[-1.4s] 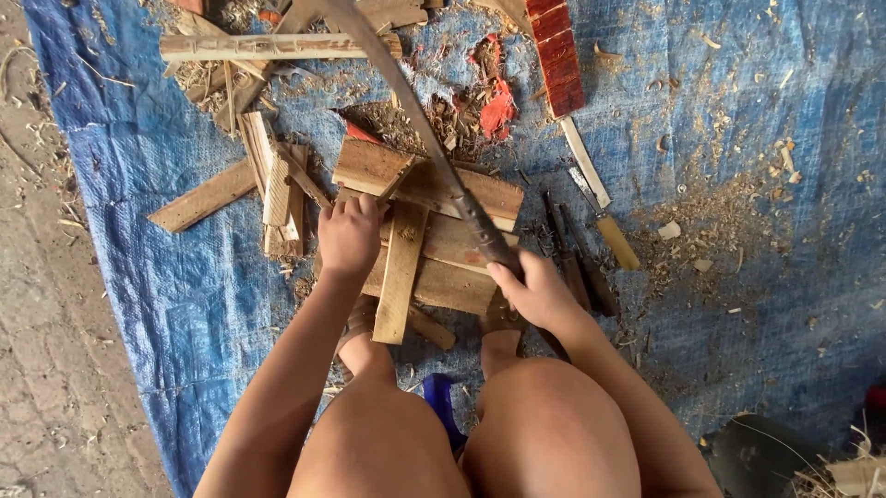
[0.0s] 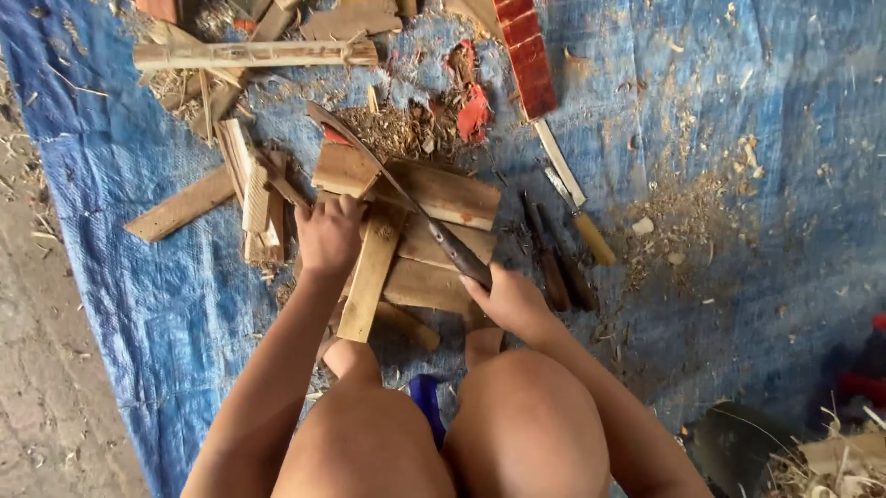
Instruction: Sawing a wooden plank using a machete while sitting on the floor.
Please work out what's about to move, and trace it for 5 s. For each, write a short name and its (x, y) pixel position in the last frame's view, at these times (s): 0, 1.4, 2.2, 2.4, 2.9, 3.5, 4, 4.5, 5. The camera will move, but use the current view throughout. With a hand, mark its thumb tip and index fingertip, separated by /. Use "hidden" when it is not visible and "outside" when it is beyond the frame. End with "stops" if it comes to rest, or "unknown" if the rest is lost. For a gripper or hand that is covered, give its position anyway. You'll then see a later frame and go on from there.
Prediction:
curved machete with dark handle: (422, 214) (420, 214) (418, 206) (418, 207) (414, 208) (425, 169) (419, 208) (434, 211) (431, 218)
right hand: (470, 283)/(493, 280) (464, 281)/(480, 294) (464, 282)/(486, 288) (461, 282)/(482, 293) (465, 265)/(468, 301) (465, 264)/(466, 269) (468, 275)/(486, 287) (463, 286)/(488, 275) (482, 287)/(513, 278)

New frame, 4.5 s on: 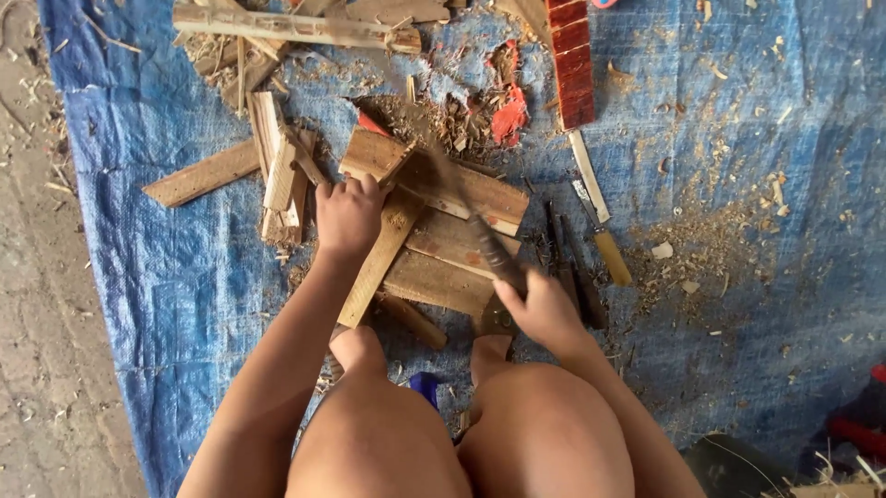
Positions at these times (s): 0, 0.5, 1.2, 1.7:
right hand: (491, 285)/(514, 277) (504, 290)/(535, 284) (501, 282)/(518, 285) (500, 273)/(497, 310)

